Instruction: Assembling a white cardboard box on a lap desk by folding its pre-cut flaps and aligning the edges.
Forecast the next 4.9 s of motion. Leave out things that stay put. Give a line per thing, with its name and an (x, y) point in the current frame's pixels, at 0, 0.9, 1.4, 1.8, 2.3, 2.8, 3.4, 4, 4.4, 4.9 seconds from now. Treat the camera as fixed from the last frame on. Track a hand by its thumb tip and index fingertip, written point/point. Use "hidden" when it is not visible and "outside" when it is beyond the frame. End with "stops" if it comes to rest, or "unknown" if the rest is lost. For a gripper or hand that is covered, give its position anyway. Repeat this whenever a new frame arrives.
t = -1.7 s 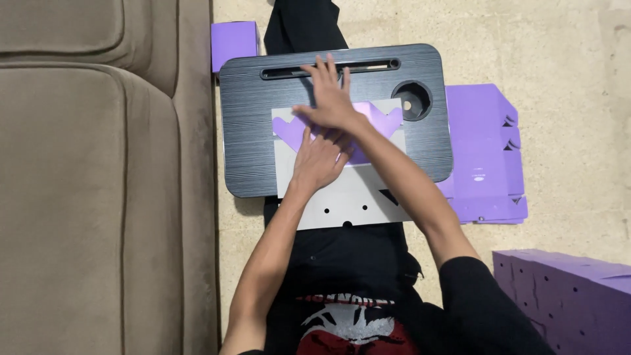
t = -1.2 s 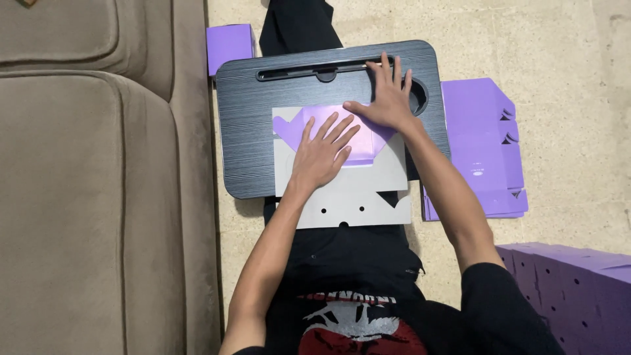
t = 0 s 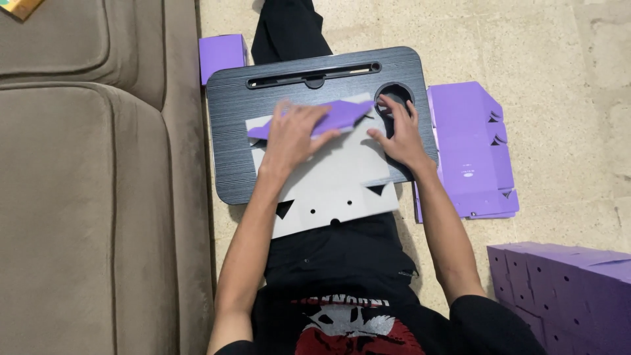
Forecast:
left hand: (339, 136)/(332, 108) (308, 119)/(310, 98) (349, 133)/(342, 108) (351, 139)/(345, 115) (335, 119)/(326, 92) (330, 119)/(328, 113) (329, 119)/(326, 117) stops
right hand: (364, 131)/(380, 95) (373, 136)/(371, 119) (373, 124)/(375, 105) (371, 127)/(373, 110) (347, 149)/(344, 125) (347, 139)/(344, 124) (344, 125)/(344, 108) (349, 151)/(352, 143) (333, 130)/(340, 108) (336, 142)/(344, 122)

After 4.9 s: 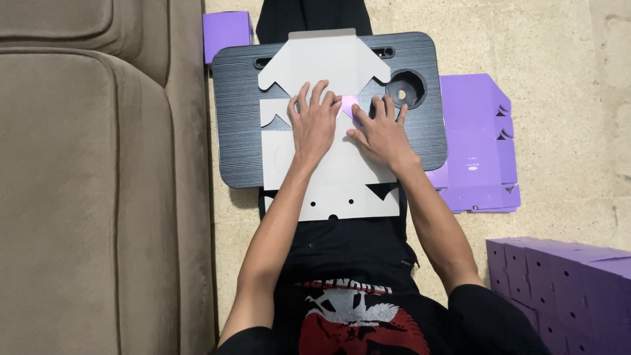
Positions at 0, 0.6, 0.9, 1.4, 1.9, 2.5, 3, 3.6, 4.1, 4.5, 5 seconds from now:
left hand: (339, 103)/(336, 104) (338, 104)/(336, 103) (340, 104)/(338, 103) (341, 103)/(336, 102) (340, 103)/(336, 101) (340, 103)/(336, 102) (306, 88)/(321, 82) (316, 93)/(325, 91) (274, 114)/(263, 99) (281, 118)/(262, 106) (304, 121)/(307, 105)
right hand: (345, 129)/(353, 109) (346, 147)/(357, 132) (360, 102)/(379, 80) (355, 95)/(382, 54) (358, 128)/(371, 68) (354, 120)/(365, 68) (327, 156)/(320, 148) (319, 148)/(320, 117) (319, 150)/(319, 119) (319, 150)/(319, 119) (321, 151)/(326, 107)

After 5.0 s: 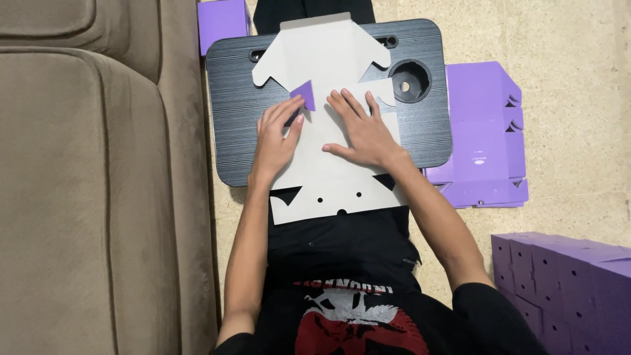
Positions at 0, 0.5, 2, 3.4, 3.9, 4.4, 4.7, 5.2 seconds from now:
left hand: (301, 118)/(305, 100) (293, 112)/(298, 91) (303, 119)/(289, 74) (299, 102)/(292, 78) (304, 115)/(292, 75) (304, 108)/(289, 72) (308, 123)/(290, 73) (286, 108)/(262, 64)
right hand: (320, 148)/(325, 101) (321, 146)/(320, 115) (320, 143)/(321, 112) (321, 143)/(320, 114) (323, 141)/(320, 114) (325, 141)/(321, 114) (325, 140)/(322, 115) (327, 138)/(329, 109)

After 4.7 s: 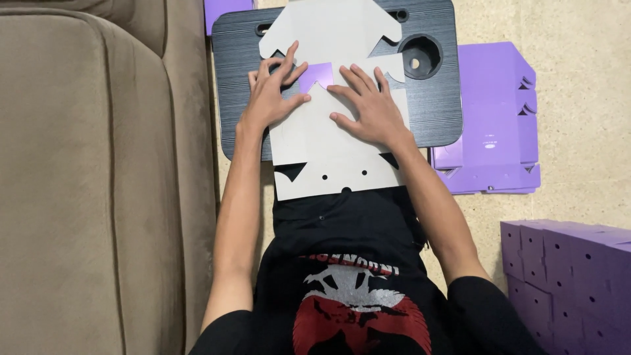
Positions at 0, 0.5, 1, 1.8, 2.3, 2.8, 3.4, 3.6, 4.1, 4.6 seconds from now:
left hand: (313, 97)/(295, 44) (291, 83)/(266, 33) (325, 110)/(326, 90) (377, 139)/(380, 121) (375, 132)/(373, 107) (375, 133)/(372, 111) (376, 131)/(372, 113) (375, 131)/(372, 114) (348, 108)/(344, 83) (354, 126)/(360, 104)
right hand: (331, 115)/(328, 89) (332, 113)/(335, 83) (345, 104)/(337, 84) (395, 129)/(410, 107) (394, 146)/(408, 113) (408, 134)/(410, 123) (394, 141)/(405, 123) (397, 138)/(408, 117) (352, 158)/(352, 136) (353, 159)/(353, 138)

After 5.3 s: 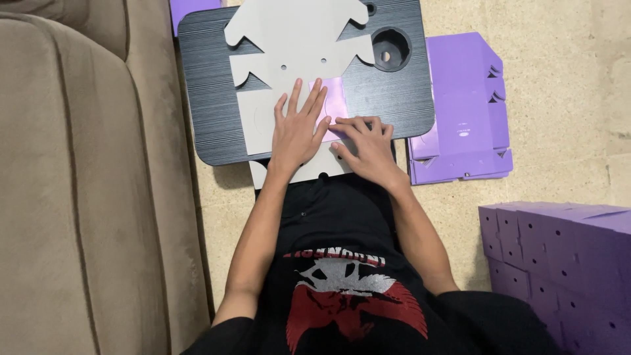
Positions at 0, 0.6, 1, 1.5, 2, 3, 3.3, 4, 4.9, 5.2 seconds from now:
left hand: (329, 116)/(328, 88) (331, 117)/(326, 86) (325, 111)/(328, 83) (324, 111)/(326, 83) (324, 111)/(327, 83) (322, 112)/(326, 85) (322, 111)/(327, 86) (318, 111)/(326, 85) (288, 96)/(300, 87) (288, 103)/(300, 95)
right hand: (333, 146)/(332, 131) (336, 69)/(346, 42) (333, 79)/(353, 34) (338, 125)/(347, 68) (339, 129)/(345, 86) (338, 162)/(348, 135) (341, 161)/(349, 137) (336, 175)/(340, 154) (310, 134)/(322, 101) (310, 133)/(321, 101)

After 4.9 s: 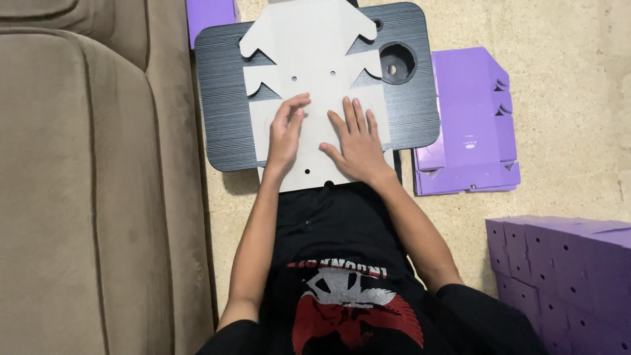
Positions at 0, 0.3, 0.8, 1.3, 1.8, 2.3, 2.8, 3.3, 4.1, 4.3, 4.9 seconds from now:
left hand: (298, 108)/(310, 100) (298, 114)/(310, 107) (259, 145)/(252, 129) (290, 150)/(292, 127) (305, 155)/(304, 135) (298, 149)/(295, 126) (306, 144)/(295, 111) (305, 142)/(301, 114) (307, 132)/(293, 84) (308, 142)/(296, 85) (307, 145)/(294, 87)
right hand: (318, 145)/(330, 113) (319, 143)/(330, 113) (319, 143)/(330, 114) (315, 137)/(326, 117) (305, 148)/(310, 110) (312, 142)/(316, 117) (309, 133)/(316, 108) (312, 132)/(315, 106) stops

